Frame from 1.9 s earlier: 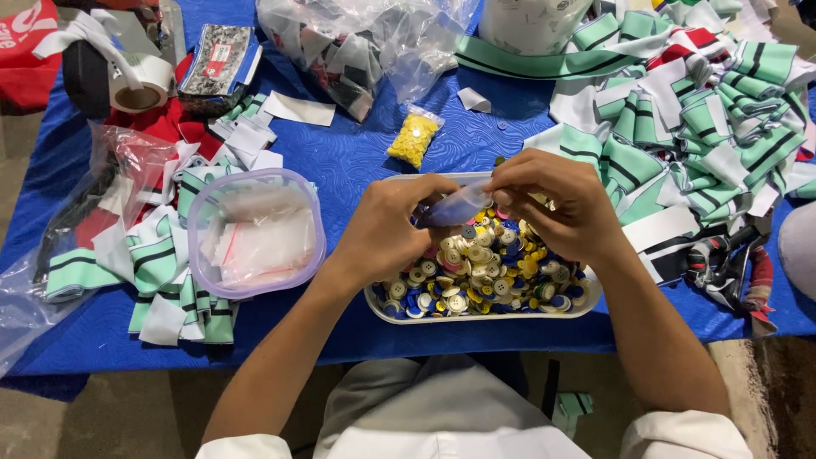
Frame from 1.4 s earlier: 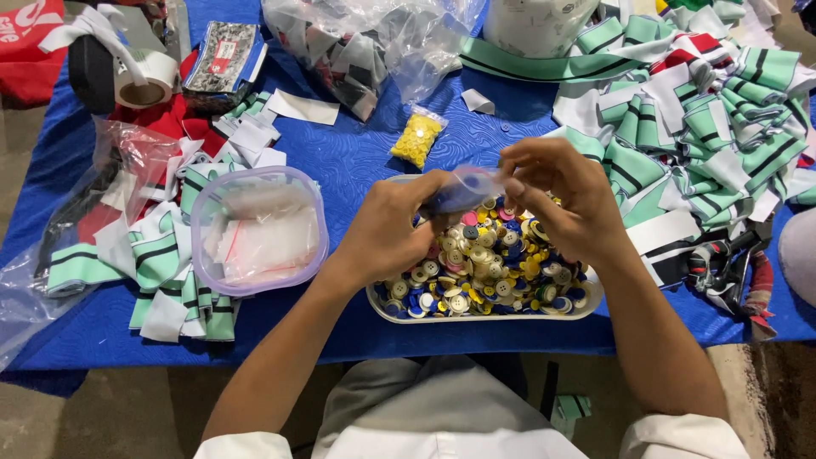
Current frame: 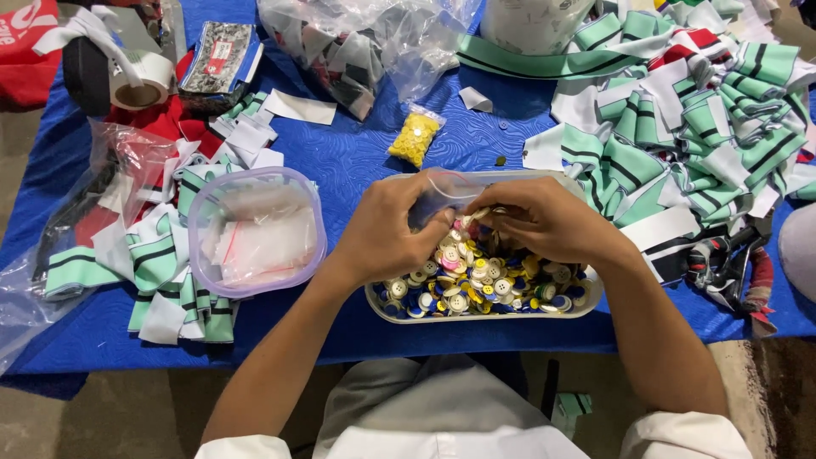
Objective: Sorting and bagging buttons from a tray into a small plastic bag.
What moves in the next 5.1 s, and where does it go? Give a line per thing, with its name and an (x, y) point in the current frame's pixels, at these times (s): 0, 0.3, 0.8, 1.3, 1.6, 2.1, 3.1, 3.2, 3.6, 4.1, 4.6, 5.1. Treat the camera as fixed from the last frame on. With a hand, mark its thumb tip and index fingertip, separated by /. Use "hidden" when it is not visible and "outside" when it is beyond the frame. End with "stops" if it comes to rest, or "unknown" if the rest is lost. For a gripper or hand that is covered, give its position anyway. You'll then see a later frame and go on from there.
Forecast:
small clear zip bag with blue buttons: (444, 196) (443, 198) (447, 189) (445, 190) (447, 192) (451, 200) (457, 213) stops
left hand: (459, 215)/(459, 201) (455, 213)/(461, 199) (464, 203)/(444, 203) (460, 203)/(463, 189) (472, 218)/(457, 182) (470, 214)/(464, 193) (477, 228)/(474, 198) (476, 227)/(473, 197) (477, 229)/(472, 200) stops
right hand: (486, 222)/(468, 213) (491, 218)/(471, 212) (491, 213)/(468, 194) (491, 217)/(464, 182) (491, 207)/(471, 187) (493, 209)/(481, 199) (501, 199)/(492, 188) (503, 193)/(491, 186) (497, 188)/(485, 182) (487, 195)/(474, 187) (489, 211)/(472, 203) (472, 245)/(472, 247)

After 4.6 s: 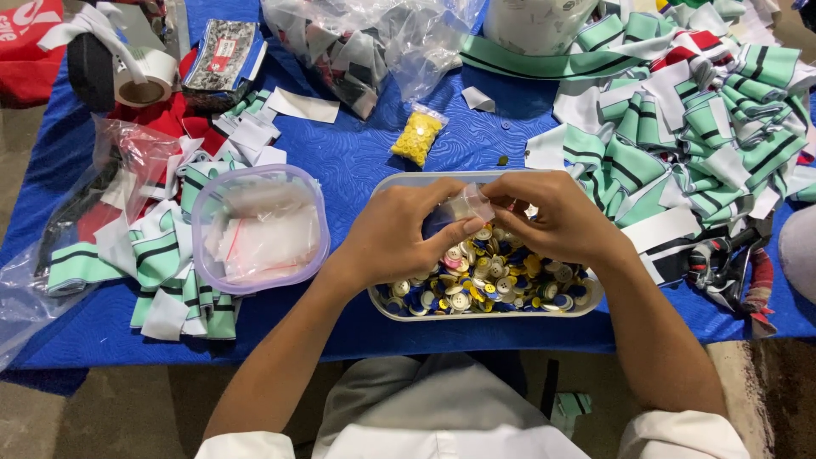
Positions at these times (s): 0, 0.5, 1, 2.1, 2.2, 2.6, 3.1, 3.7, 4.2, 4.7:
small clear zip bag with blue buttons: (462, 210) (462, 210) (462, 209) (454, 191) (456, 198) (457, 202) (462, 205) (455, 176) stops
left hand: (479, 227)/(475, 200) (478, 226)/(473, 201) (479, 226)/(473, 202) (473, 211)/(465, 172) (474, 214)/(468, 182) (471, 215)/(467, 188) (472, 227)/(477, 177) (452, 210)/(464, 150) (466, 212)/(465, 164) (465, 209)/(462, 174)
right hand: (491, 209)/(474, 200) (475, 242)/(474, 245) (480, 255)/(471, 241) (498, 210)/(471, 187) (497, 212)/(472, 192) (499, 192)/(489, 182) (510, 188)/(495, 170) (480, 231)/(461, 215) (479, 239)/(464, 227) (499, 211)/(469, 202)

